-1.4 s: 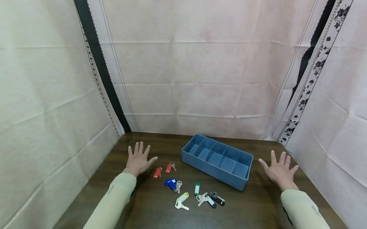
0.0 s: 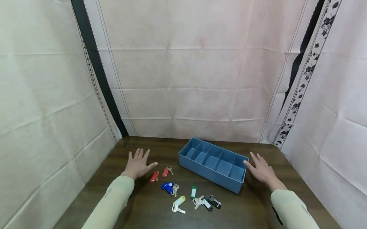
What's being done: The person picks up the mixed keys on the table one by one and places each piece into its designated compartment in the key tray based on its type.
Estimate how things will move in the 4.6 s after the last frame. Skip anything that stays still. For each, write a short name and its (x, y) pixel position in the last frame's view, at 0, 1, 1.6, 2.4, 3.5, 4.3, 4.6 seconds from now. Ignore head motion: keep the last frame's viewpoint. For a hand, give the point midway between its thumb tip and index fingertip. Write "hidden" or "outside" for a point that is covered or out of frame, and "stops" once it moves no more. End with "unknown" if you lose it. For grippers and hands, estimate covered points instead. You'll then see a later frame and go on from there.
key with red tag: (155, 177) (155, 177) (155, 177) (154, 178) (163, 161) (178, 148) (183, 146)
left hand: (151, 156) (154, 165) (157, 171) (156, 173) (161, 155) (177, 143) (182, 141)

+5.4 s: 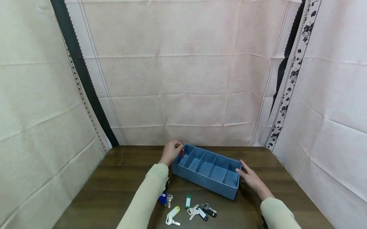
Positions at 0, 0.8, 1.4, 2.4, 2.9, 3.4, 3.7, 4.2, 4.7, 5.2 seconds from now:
key with red tag: (182, 153) (182, 162) stops
key with red tag: (160, 181) (160, 181) (160, 181) (160, 181) (160, 181) (160, 182) (160, 182) (160, 181) (161, 180) (160, 173)
left hand: (181, 146) (171, 145) (160, 154) (157, 173) (158, 175) (158, 176) (158, 176) (158, 176) (159, 173) (159, 168)

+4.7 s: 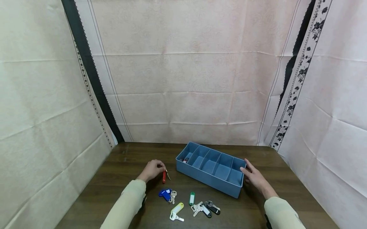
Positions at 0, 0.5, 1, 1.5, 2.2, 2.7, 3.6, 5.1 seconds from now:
key with red tag: (165, 176) (165, 170) (167, 164) (171, 157) (181, 150) (186, 147) (185, 160) (185, 160)
left hand: (164, 170) (164, 165) (166, 158) (170, 151) (180, 144) (185, 141) (187, 143) (167, 159)

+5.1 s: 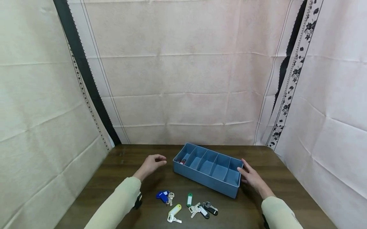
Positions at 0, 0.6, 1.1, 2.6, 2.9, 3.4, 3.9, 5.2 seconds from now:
key with blue tag: (166, 194) (166, 194) (166, 194) (167, 190) (168, 184) (168, 175) (169, 168) (183, 152)
left hand: (165, 161) (164, 175) (166, 187) (169, 186) (169, 178) (167, 169) (168, 161) (182, 146)

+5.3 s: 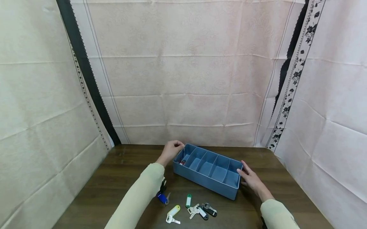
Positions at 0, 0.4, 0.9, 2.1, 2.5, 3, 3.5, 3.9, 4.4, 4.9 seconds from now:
key with blue tag: (184, 152) (189, 151) (194, 153) (194, 166) stops
left hand: (183, 146) (188, 145) (193, 147) (189, 145) (183, 146) (175, 150) (166, 159) (165, 173) (165, 188) (165, 197)

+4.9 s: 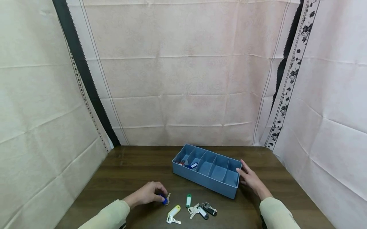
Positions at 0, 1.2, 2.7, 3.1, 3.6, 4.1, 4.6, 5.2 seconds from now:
key with blue tag: (164, 200) (162, 197) (170, 176) (173, 168) (180, 160) (187, 154) (192, 151) (195, 152)
left hand: (165, 197) (166, 203) (170, 168) (173, 161) (180, 153) (187, 147) (192, 145) (194, 146)

